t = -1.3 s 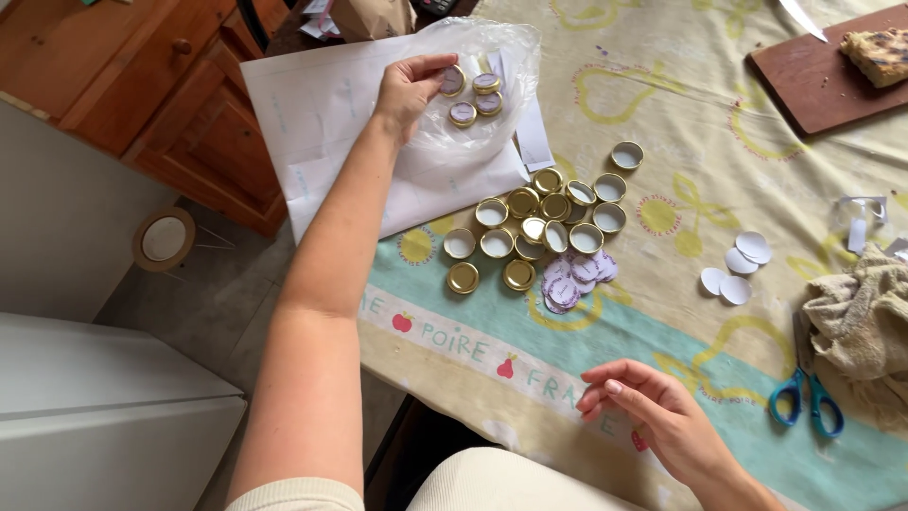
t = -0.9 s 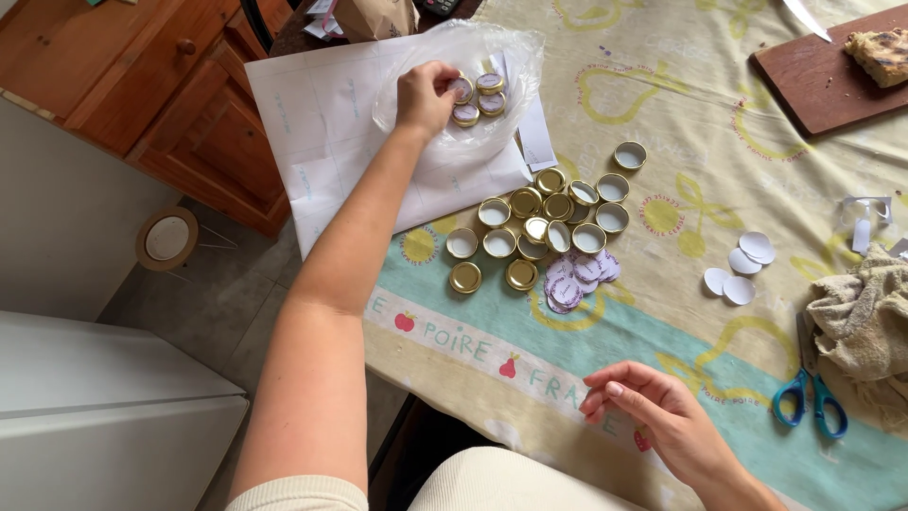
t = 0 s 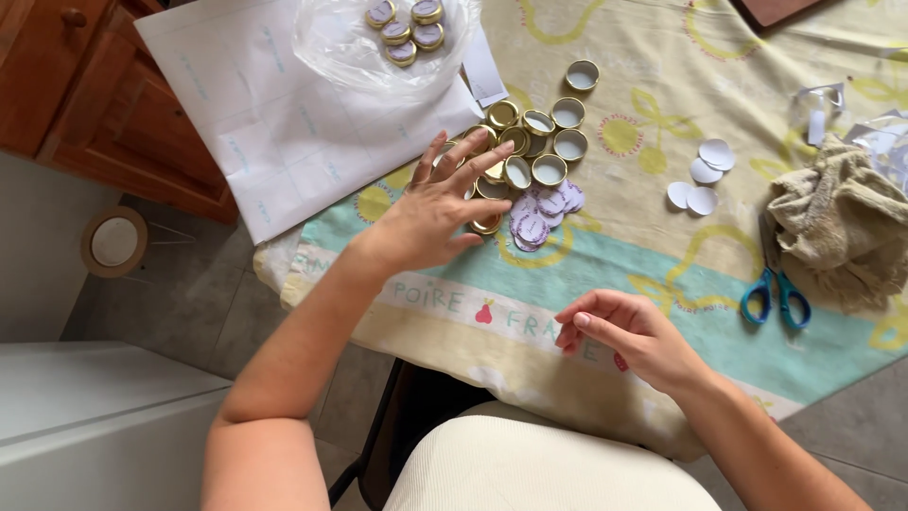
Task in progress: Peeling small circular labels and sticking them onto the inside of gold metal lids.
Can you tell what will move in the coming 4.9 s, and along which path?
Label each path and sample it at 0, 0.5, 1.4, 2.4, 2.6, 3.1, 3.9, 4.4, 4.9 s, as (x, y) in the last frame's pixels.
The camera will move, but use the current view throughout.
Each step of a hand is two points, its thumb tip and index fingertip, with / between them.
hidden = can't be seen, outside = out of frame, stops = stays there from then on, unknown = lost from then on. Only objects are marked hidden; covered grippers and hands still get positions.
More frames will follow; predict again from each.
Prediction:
plain gold metal lid: (485, 221) (489, 222) (819, 205) hidden hidden hidden (572, 320) stops
beige terry cloth: (840, 227) (840, 227) (862, 235) (835, 210) (837, 208) (834, 210) (828, 223) stops
left hand: (477, 242)/(509, 209) (480, 243)/(508, 211) (810, 192)/(827, 184) (857, 192)/(843, 201) (839, 194)/(839, 199) (813, 178)/(836, 191) (576, 316)/(583, 305) (527, 243)/(529, 240) (576, 161)/(581, 173)
right hand: (581, 321)/(565, 325) (592, 311)/(576, 316) (865, 224)/(880, 209) (813, 221)/(841, 199) (833, 207)/(849, 203) (808, 213)/(844, 201) (632, 217)/(628, 211) (553, 212)/(563, 207) (608, 193)/(603, 186)

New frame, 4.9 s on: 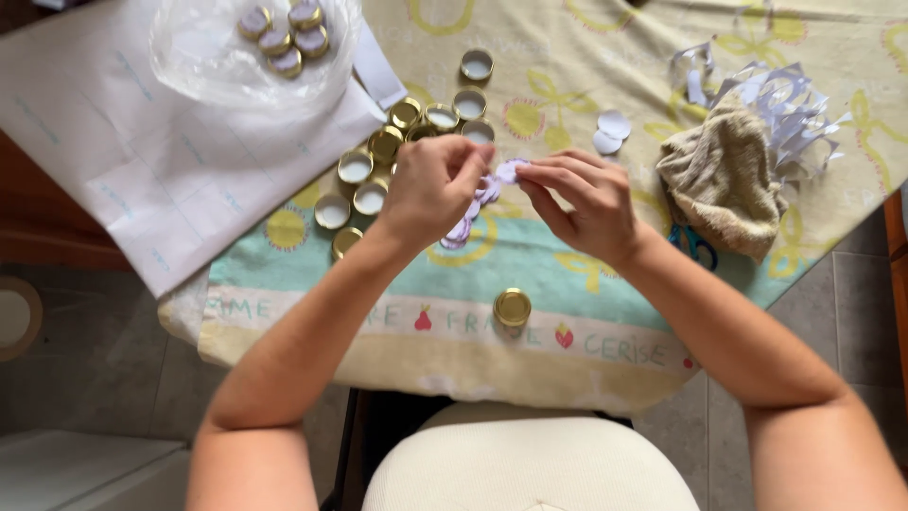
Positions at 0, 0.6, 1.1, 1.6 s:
small round purple label: (509, 170) (534, 202) (538, 178) (525, 186)
left hand: (485, 153)/(492, 164) (534, 205)/(549, 178) (513, 193)/(533, 165) (516, 207)/(524, 181)
right hand: (520, 180)/(513, 174) (542, 194)/(541, 179) (549, 185)/(556, 163) (518, 212)/(524, 211)

